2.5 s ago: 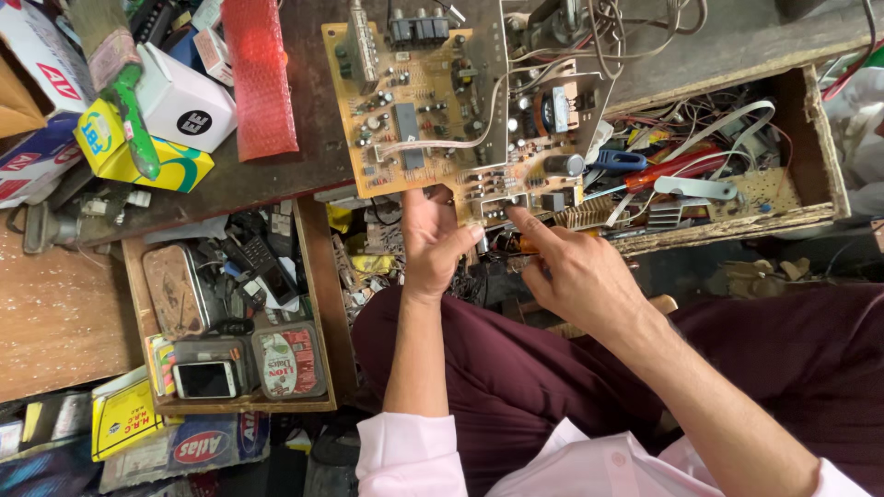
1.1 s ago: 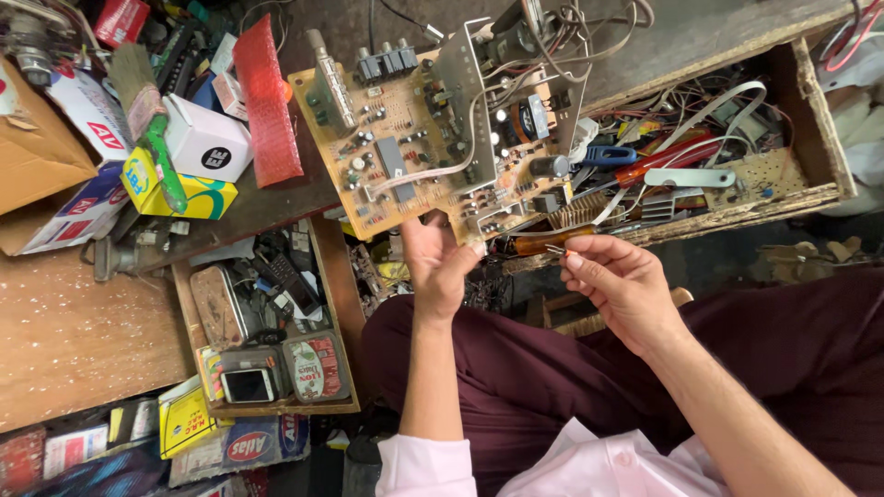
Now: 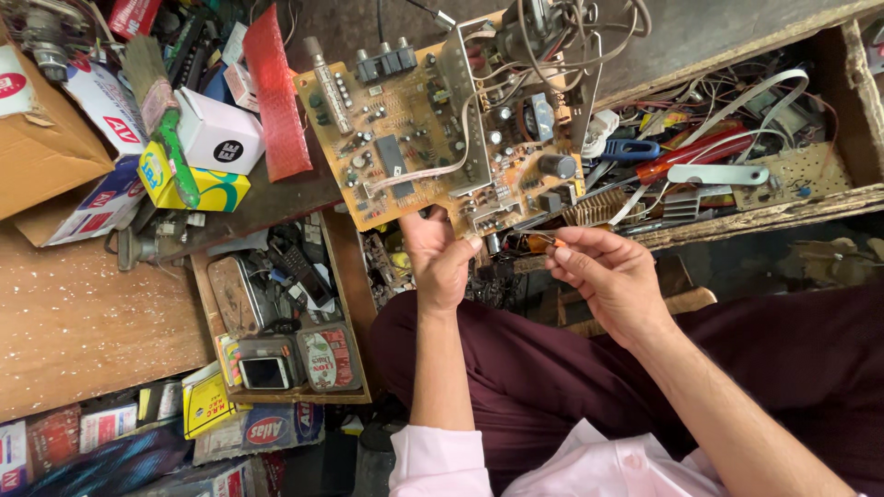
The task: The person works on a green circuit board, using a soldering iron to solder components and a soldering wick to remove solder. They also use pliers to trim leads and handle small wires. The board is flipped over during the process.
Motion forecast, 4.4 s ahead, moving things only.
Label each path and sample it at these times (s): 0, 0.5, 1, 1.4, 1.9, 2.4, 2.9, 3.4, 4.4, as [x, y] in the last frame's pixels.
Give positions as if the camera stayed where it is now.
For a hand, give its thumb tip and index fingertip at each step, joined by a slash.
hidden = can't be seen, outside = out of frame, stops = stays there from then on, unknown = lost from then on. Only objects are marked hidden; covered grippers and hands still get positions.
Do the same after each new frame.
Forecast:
small orange capacitor with wire leads: [558, 243] [548, 236] [545, 231] [535, 229] [530, 229] [528, 223] [527, 227] [525, 222] [543, 221]
left hand: [474, 242]/[406, 171] [481, 242]/[431, 183] [481, 243]/[437, 192] [489, 246]/[448, 203] [488, 246]/[450, 199] [488, 248]/[448, 197] [489, 251]/[444, 194] [493, 252]/[449, 191] [505, 251]/[451, 178]
right hand: [567, 251]/[562, 235] [563, 244]/[554, 233] [552, 242]/[556, 228] [541, 242]/[540, 226] [536, 245]/[534, 230] [533, 240]/[531, 224] [538, 241]/[546, 227] [533, 240]/[532, 222] [559, 229]/[554, 217]

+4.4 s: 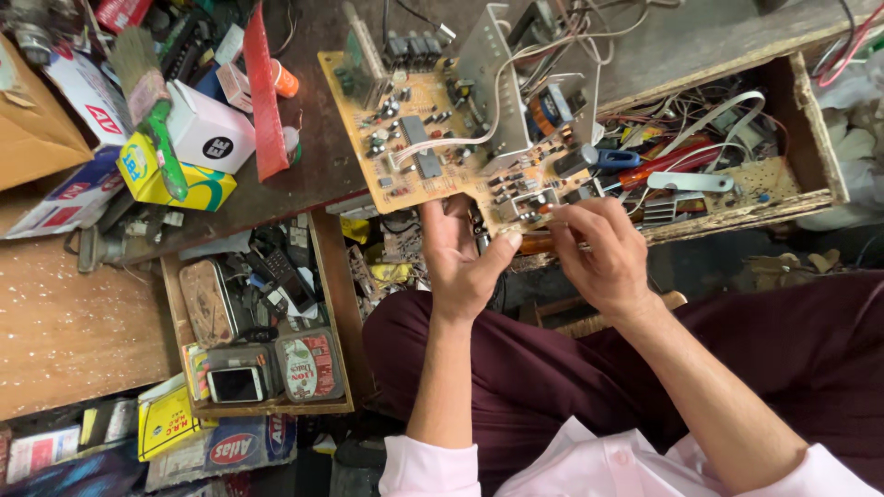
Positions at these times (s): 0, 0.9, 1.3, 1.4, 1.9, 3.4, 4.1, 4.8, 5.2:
large green and tan circuit board: [459, 127] [462, 137] [458, 137] [456, 137] [456, 135] [453, 159] [427, 111] [614, 49] [590, 22]
left hand: [512, 235]/[460, 165] [497, 234]/[443, 168] [497, 234]/[441, 166] [497, 235]/[442, 167] [498, 242]/[449, 176] [528, 251]/[465, 194] [508, 189]/[553, 161] [463, 193]/[453, 176] [522, 153]/[510, 140]
right hand: [558, 220]/[557, 206] [552, 225]/[542, 207] [552, 227]/[539, 209] [551, 228]/[541, 210] [561, 232]/[538, 211] [528, 282]/[508, 254] [495, 207]/[481, 177] [755, 108]/[737, 109] [720, 64]/[728, 74]

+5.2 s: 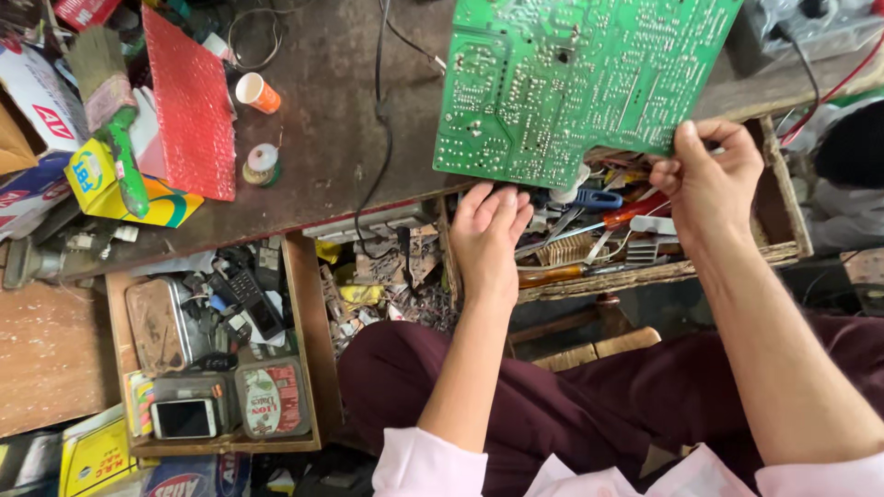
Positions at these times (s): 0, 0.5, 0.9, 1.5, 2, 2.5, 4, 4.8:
large green and tan circuit board: [577, 80] [566, 93] [561, 91] [569, 105] [589, 136] stops
left hand: [509, 195]/[495, 180] [512, 183]/[506, 182] [507, 177]/[500, 176] [498, 181]/[493, 166] [457, 207]/[451, 187] [466, 246]/[469, 233] [543, 249]/[532, 207] [535, 238]/[525, 196]
right hand: [688, 123]/[694, 131] [680, 114]/[676, 111] [670, 133]/[675, 121] [701, 288]/[717, 277] [690, 276]/[701, 258] [756, 261]/[768, 251] [695, 246]/[706, 233] [589, 333]/[590, 283]

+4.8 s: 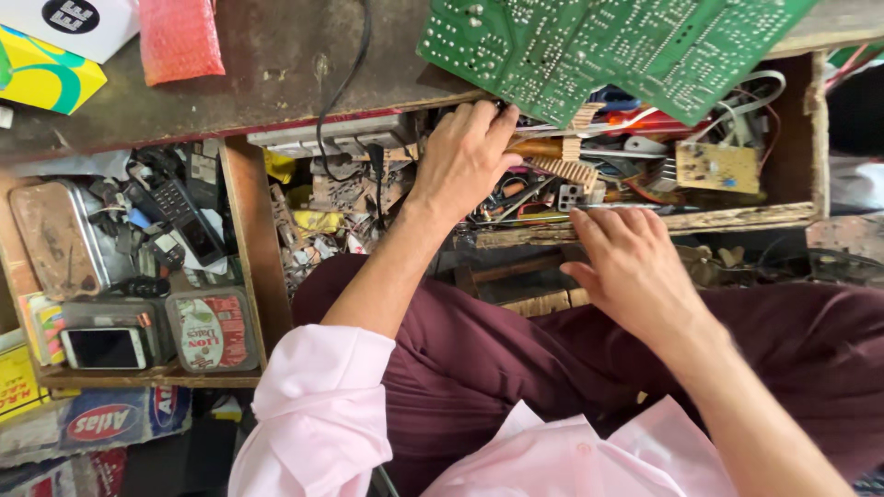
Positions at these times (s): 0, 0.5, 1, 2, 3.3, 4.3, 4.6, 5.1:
worn wooden tool drawer: [628, 159] [603, 187] [598, 191] [579, 192] [571, 127] stops
left hand: [519, 161]/[513, 109] [487, 239]/[514, 227] [498, 295]/[500, 287] [514, 322]/[495, 279] [414, 103]/[360, 47] [441, 129]/[403, 58] [332, 98]/[308, 57] [418, 209]/[429, 165]
right hand: [570, 266]/[577, 211] [572, 291]/[565, 262] [636, 313]/[640, 303] [617, 303]/[605, 275] [702, 139]/[736, 93] [792, 11]/outside [801, 44]/[811, 22] [592, 203]/[612, 139]

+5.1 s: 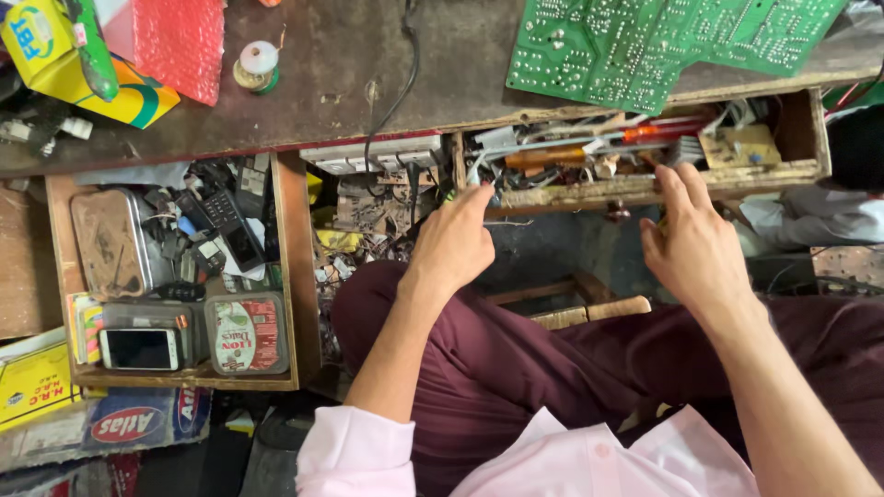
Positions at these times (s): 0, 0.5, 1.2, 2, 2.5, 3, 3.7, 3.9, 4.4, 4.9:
small coil of solder wire: hidden hidden hidden [483, 194] [629, 197] [654, 194] [653, 281] [635, 279] [616, 230] [618, 238]
left hand: [475, 226]/[486, 186] [481, 212]/[491, 191] [481, 216]/[484, 216] [475, 209]/[471, 206] [619, 199]/[614, 197] [638, 201]/[651, 178] [651, 280]/[648, 313] [634, 268]/[633, 287] [601, 218]/[615, 215] [607, 223]/[620, 229]
right hand: [643, 227]/[663, 169] [656, 252]/[661, 209] [692, 234]/[695, 203] [738, 273]/[741, 230] [658, 219]/[647, 190] [669, 209]/[663, 199] [663, 291]/[660, 278] [660, 285]/[658, 280] [667, 234]/[659, 232] [648, 222]/[637, 225]

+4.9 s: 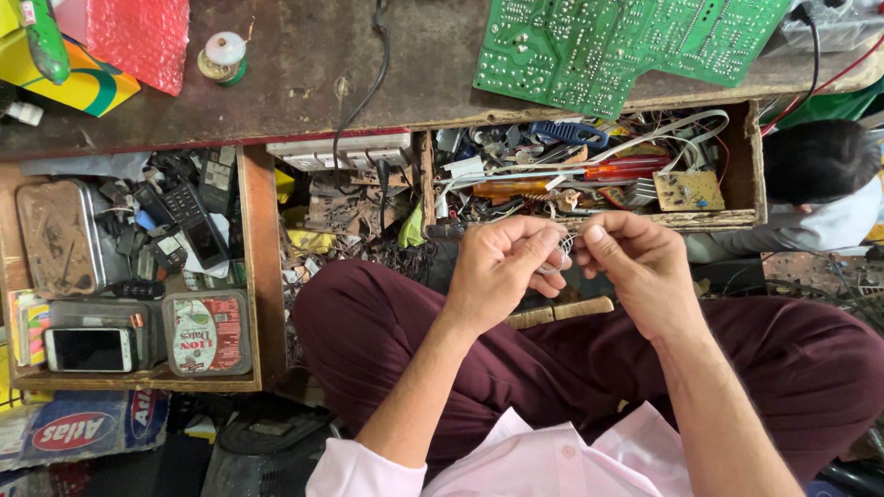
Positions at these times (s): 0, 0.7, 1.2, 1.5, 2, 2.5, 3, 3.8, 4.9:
small coil of solder wire: [564, 244] [574, 230] [605, 232] [633, 226] [623, 234] [598, 224] [577, 237] [631, 240] [529, 244]
left hand: [551, 230]/[565, 236] [570, 229]/[572, 225] [600, 234]/[599, 236] [622, 216]/[624, 223] [620, 222]/[621, 231] [587, 211]/[591, 216] [568, 238]/[569, 228] unknown
right hand: [592, 230]/[583, 233] [583, 254]/[583, 233] [611, 259]/[616, 242] [649, 241]/[654, 229] [615, 280]/[635, 260] [615, 269]/[626, 236] [595, 262]/[588, 247] [635, 255]/[638, 259] [595, 260]/[587, 241]

